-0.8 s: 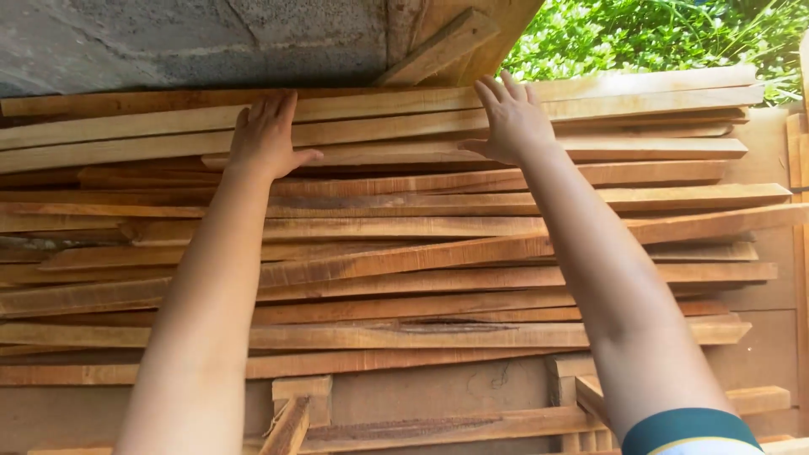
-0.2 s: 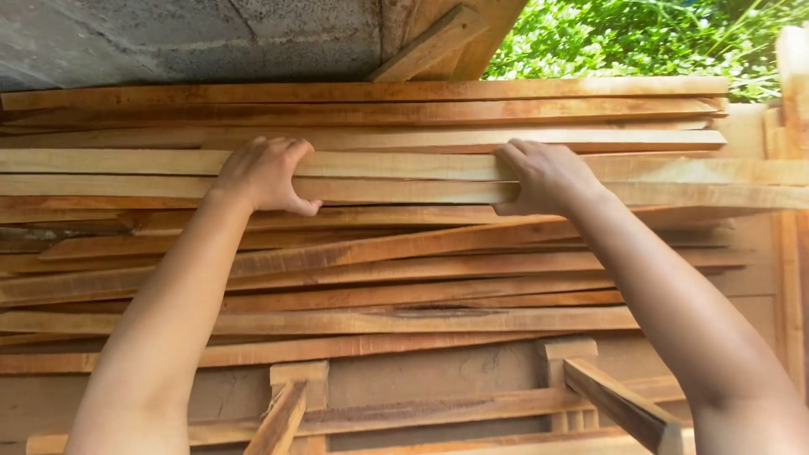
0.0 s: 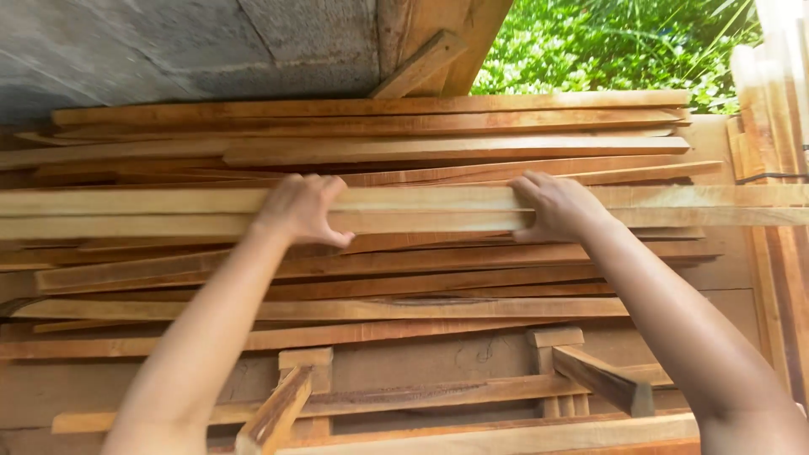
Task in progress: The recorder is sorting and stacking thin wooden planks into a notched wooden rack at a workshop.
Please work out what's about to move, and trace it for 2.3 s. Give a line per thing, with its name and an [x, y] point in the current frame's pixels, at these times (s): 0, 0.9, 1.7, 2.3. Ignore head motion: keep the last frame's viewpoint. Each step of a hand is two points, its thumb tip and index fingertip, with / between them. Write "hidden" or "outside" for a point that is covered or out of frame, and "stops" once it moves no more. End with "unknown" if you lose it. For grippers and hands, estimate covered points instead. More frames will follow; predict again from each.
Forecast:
long light tan wooden plank: [417, 198] [435, 422] [401, 435] [399, 425]
pale wooden plank with tapered end: [417, 222] [357, 273] stops
left hand: [347, 237]/[338, 195] [377, 431]/[355, 402] [398, 454]/[385, 423] [396, 443]/[385, 413]
right hand: [519, 238]/[517, 188] outside/[474, 436] [434, 451]/[445, 420] [431, 437]/[442, 413]

